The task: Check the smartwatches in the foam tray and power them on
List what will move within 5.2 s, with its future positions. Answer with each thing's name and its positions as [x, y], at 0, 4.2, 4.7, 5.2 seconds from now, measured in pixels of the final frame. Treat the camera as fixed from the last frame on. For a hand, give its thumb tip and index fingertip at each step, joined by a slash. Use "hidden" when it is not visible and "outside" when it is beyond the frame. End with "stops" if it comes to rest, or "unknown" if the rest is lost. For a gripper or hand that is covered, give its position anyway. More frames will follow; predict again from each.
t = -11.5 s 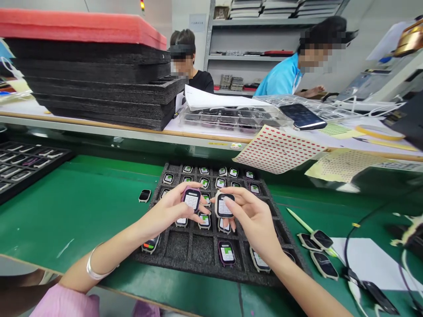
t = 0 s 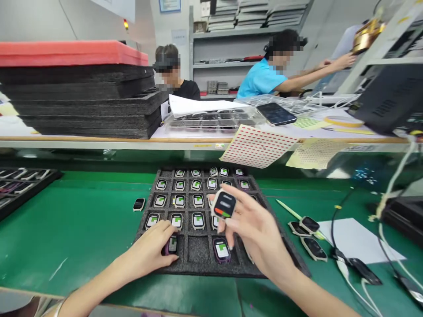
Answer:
silver smartwatch: [224, 204] hidden [301, 258] [301, 258]
silver smartwatch: hidden [146, 242] [143, 237] [190, 249]
left hand: [175, 253]/[182, 234] [135, 248]/[143, 237] [147, 248]/[146, 230] [184, 257]/[192, 234]

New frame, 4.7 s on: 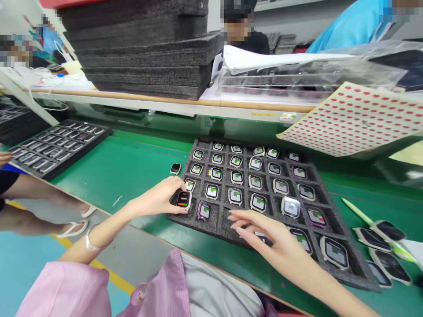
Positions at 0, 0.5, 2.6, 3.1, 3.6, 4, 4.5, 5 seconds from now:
silver smartwatch: [183, 200] [236, 224] hidden hidden [297, 233] [268, 240] [264, 237] [266, 246]
left hand: [188, 210]/[189, 195] [232, 230]/[246, 212] [206, 221]/[207, 199] [217, 229]/[215, 207] [211, 221]/[211, 208] [210, 221]/[210, 210] stops
right hand: [239, 225]/[228, 211] [239, 236]/[232, 198] unknown

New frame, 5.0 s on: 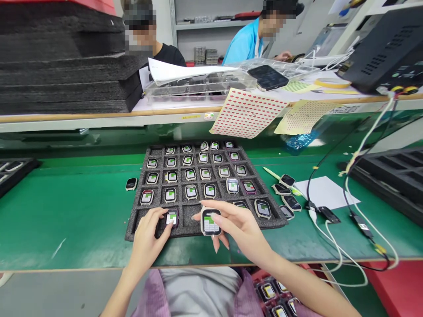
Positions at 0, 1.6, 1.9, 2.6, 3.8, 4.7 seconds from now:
silver smartwatch: [211, 222] [187, 209] [187, 209] [187, 209] hidden hidden
silver smartwatch with dark screen: [131, 184] [107, 192] outside [94, 219] [191, 253] [232, 189]
black foam tray of smartwatches: [199, 185] hidden [162, 188] [77, 190] stops
left hand: [169, 222]/[168, 212] [119, 194]/[114, 188] [18, 219]/[5, 216] [100, 225]/[86, 207] [202, 279]/[192, 253] [114, 80]/[100, 39]

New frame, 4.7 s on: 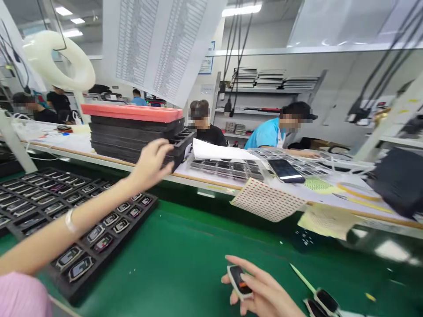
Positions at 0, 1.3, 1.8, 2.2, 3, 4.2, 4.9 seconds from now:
silver smartwatch with dark screen: [241, 281] hidden hidden outside outside outside outside
red foam sheet: [132, 112] [125, 105] hidden hidden [166, 120] hidden hidden
sheet of red stickers: [267, 201] [267, 201] [267, 201] [267, 201] [267, 210] [260, 208] [255, 204]
left hand: [172, 165]/[174, 149] [158, 105]/[146, 95] unknown
right hand: [242, 272]/[227, 256] [172, 110]/[176, 115] [184, 119]/[187, 123] [244, 161]/[244, 162] [246, 228]/[243, 222] [247, 216]/[246, 219] outside

